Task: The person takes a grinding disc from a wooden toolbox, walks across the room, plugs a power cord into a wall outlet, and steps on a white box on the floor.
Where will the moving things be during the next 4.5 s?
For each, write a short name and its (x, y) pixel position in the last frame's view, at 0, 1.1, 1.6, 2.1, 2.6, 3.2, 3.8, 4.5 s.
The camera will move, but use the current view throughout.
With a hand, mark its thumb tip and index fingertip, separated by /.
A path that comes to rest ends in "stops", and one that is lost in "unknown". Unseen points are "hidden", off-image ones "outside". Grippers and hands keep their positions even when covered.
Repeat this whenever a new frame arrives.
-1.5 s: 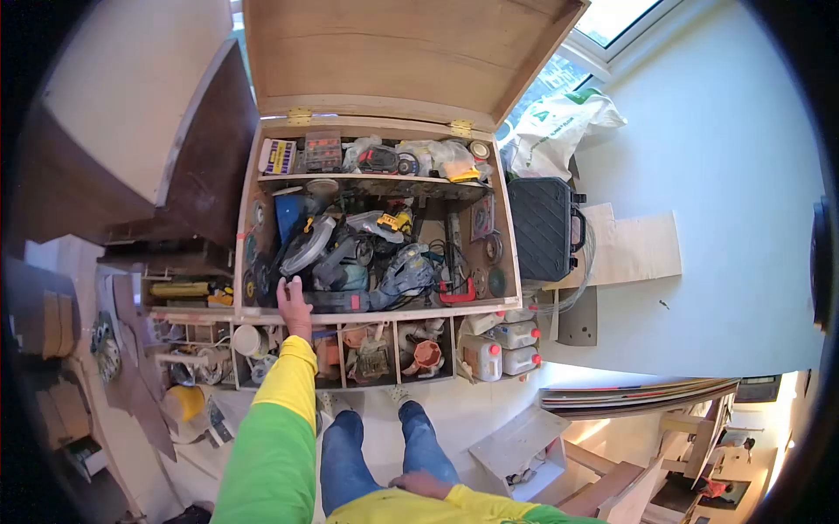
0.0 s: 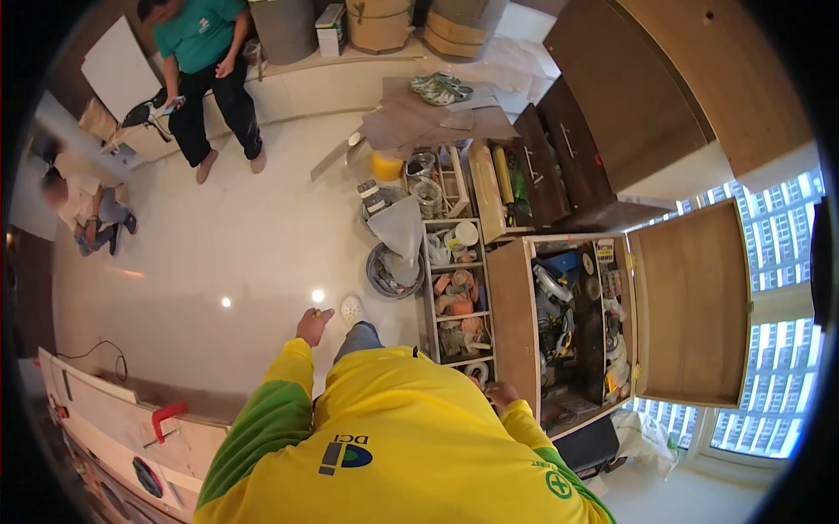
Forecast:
left hand: (332, 312)/(318, 312) (233, 322)/(234, 332) (216, 301)/(224, 319) (161, 266)/(172, 284) (145, 302)/(152, 311) (113, 320)/(124, 329) (92, 339)/(98, 341) (58, 328)/(65, 336)
right hand: (488, 396)/(488, 393) (350, 235)/(352, 235) (313, 178)/(311, 177) (211, 167)/(214, 167) (181, 192)/(184, 190) (124, 220)/(124, 221) (69, 278)/(71, 279) (71, 266)/(71, 265)

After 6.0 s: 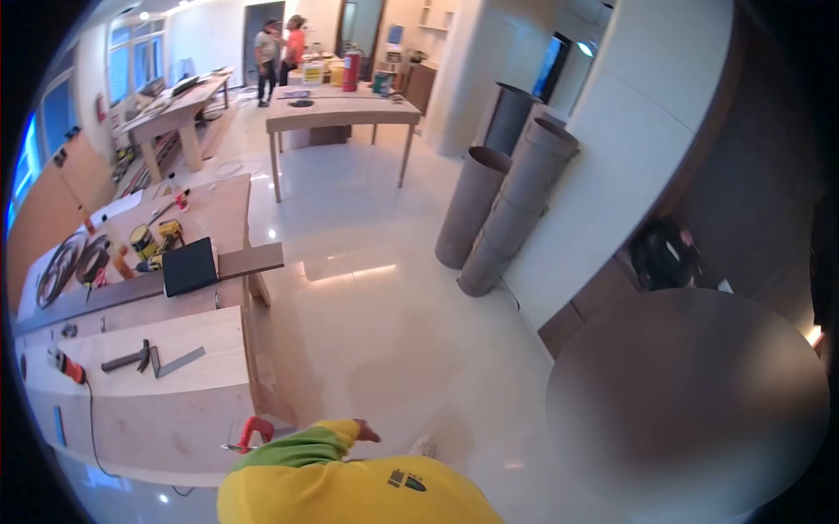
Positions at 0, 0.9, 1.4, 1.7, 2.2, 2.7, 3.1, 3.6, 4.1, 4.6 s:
left hand: (379, 441)/(366, 433) (355, 276)/(345, 288) (334, 232)/(327, 240) (306, 236)/(303, 243) (283, 167)/(283, 180) (244, 149)/(244, 160) (217, 178)/(214, 185) (203, 168)/(200, 172) (202, 119)/(199, 126) (217, 124)/(216, 128)
right hand: (469, 509)/(469, 509) (452, 302)/(451, 303) (434, 257)/(436, 257) (396, 211)/(395, 211) (337, 175)/(337, 177) (304, 167)/(305, 170) (248, 145)/(251, 148) (244, 141)/(246, 144) (249, 137)/(250, 138) (256, 115)/(257, 117)

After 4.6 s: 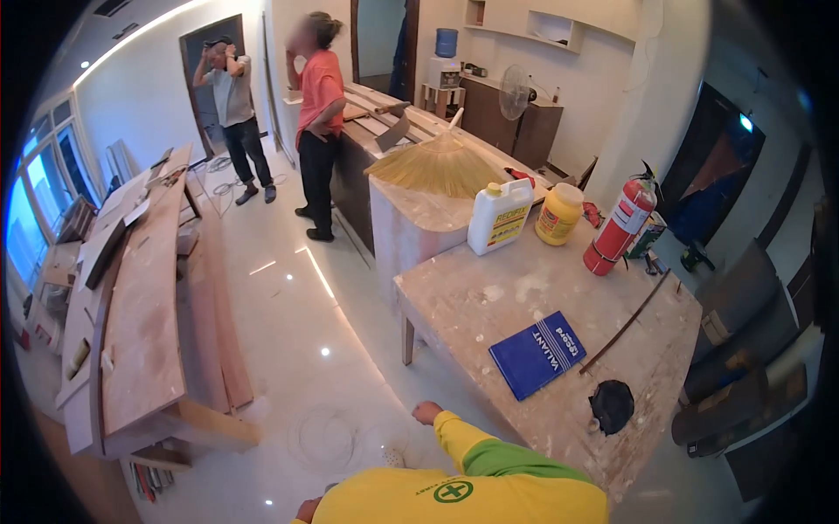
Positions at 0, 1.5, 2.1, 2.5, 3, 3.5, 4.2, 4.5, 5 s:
left hand: (327, 500)/(324, 498) (239, 283)/(241, 296) (224, 233)/(224, 245) (230, 211)/(230, 224) (225, 176)/(224, 186) (245, 165)/(244, 171) (245, 138)/(243, 146) (239, 124)/(238, 131) (230, 134)/(230, 141)
right hand: (414, 415)/(417, 415) (313, 271)/(317, 276) (284, 210)/(286, 213) (279, 192)/(281, 196) (274, 179)/(275, 182) (289, 158)/(289, 160) (275, 127)/(276, 130) (278, 137)/(280, 138) (268, 121)/(267, 122)

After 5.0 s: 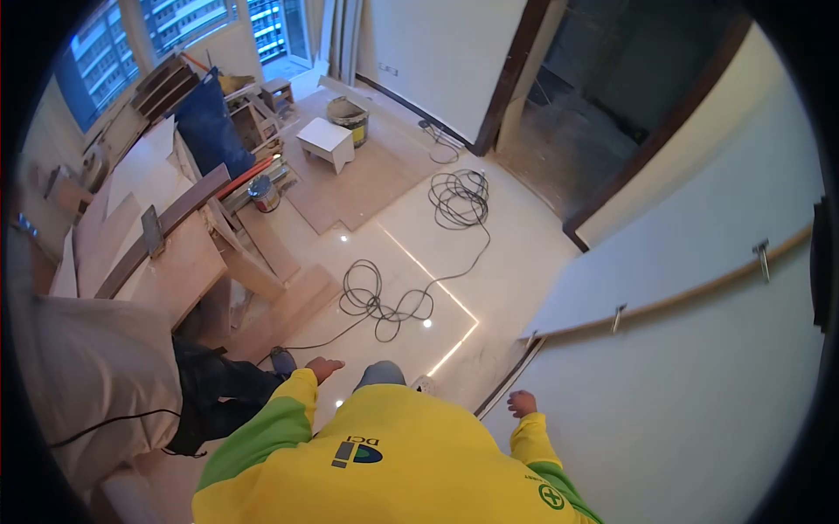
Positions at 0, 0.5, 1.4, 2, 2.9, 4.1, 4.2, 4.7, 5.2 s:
left hand: (345, 366)/(334, 367) (389, 272)/(374, 284) (418, 154)/(405, 161) (411, 123)/(412, 121) (321, 114)/(313, 129) (315, 110)/(305, 124) (317, 107)/(308, 121) (331, 92)/(326, 108) (335, 91)/(331, 108)
right hand: (504, 405)/(504, 401) (501, 281)/(501, 286) (490, 187)/(490, 187) (421, 130)/(421, 135) (341, 92)/(341, 96) (353, 95)/(351, 101) (353, 92)/(350, 99) (363, 97)/(363, 102) (375, 82)/(375, 87)

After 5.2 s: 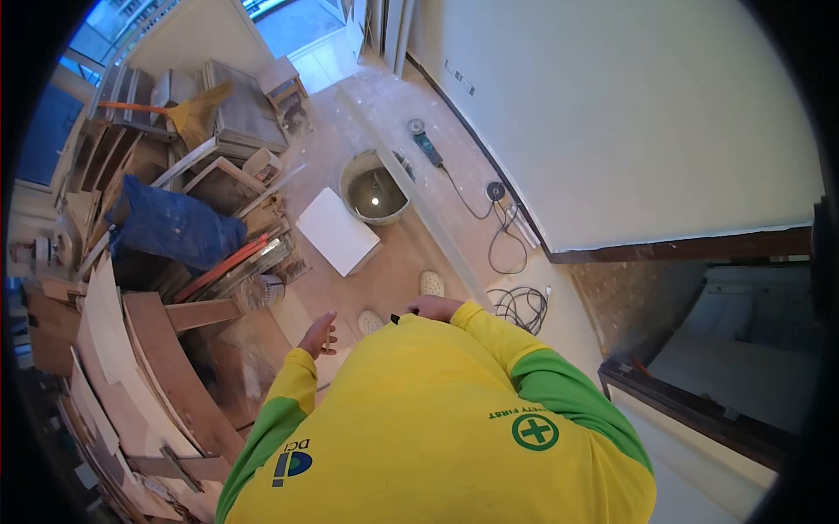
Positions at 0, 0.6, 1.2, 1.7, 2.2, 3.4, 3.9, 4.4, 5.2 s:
yellow grinding disc: hidden (354, 295) (372, 273) (376, 271) (443, 279) (519, 183) (526, 175) (493, 166) (482, 186)
left hand: (333, 312)/(330, 317) (343, 265)/(365, 272) (363, 243)/(386, 249) (370, 244)/(389, 258) (390, 244)/(389, 254) (298, 238)/(303, 248) (326, 223)/(333, 233) (367, 160)/(365, 176) (388, 145)/(377, 145)
right hand: (411, 322)/(412, 318) (518, 301)/(517, 300) (490, 281)/(490, 283) (501, 293)/(503, 296) (427, 260)/(423, 262) (521, 190)/(521, 189) (530, 175)/(529, 176) (500, 159)/(500, 161) (485, 182)/(489, 186)

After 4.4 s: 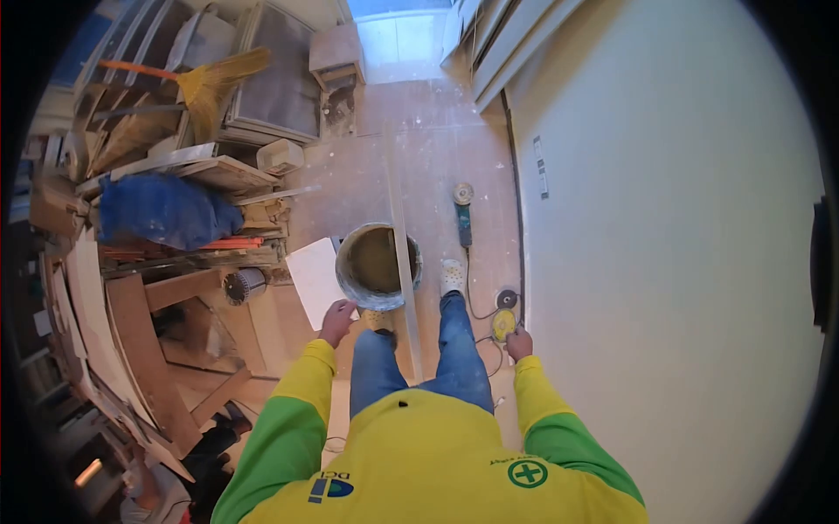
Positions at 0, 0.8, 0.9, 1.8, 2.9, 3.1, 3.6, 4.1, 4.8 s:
yellow grinding disc: (503, 325) (494, 298) (496, 294) (498, 282) stops
black power cord of the angle grinder: (489, 339) (489, 339) (489, 339) (492, 315) (501, 331) (504, 339) (497, 346) (473, 357) (462, 360)
left hand: (355, 299)/(351, 303) (407, 238)/(398, 222) (406, 241)/(399, 221) (394, 247)/(395, 219) (394, 245)/(392, 217) (392, 244)/(390, 218) (369, 306)/(358, 291) (302, 340)/(301, 332) (305, 382)/(307, 383)
right hand: (511, 333)/(511, 330) (498, 300)/(500, 304) (499, 296)/(501, 299) (480, 297)/(483, 300) (499, 322)/(494, 327) (501, 330)/(495, 336) (492, 340)/(485, 346) (474, 349)/(472, 356) (469, 344)/(469, 348)

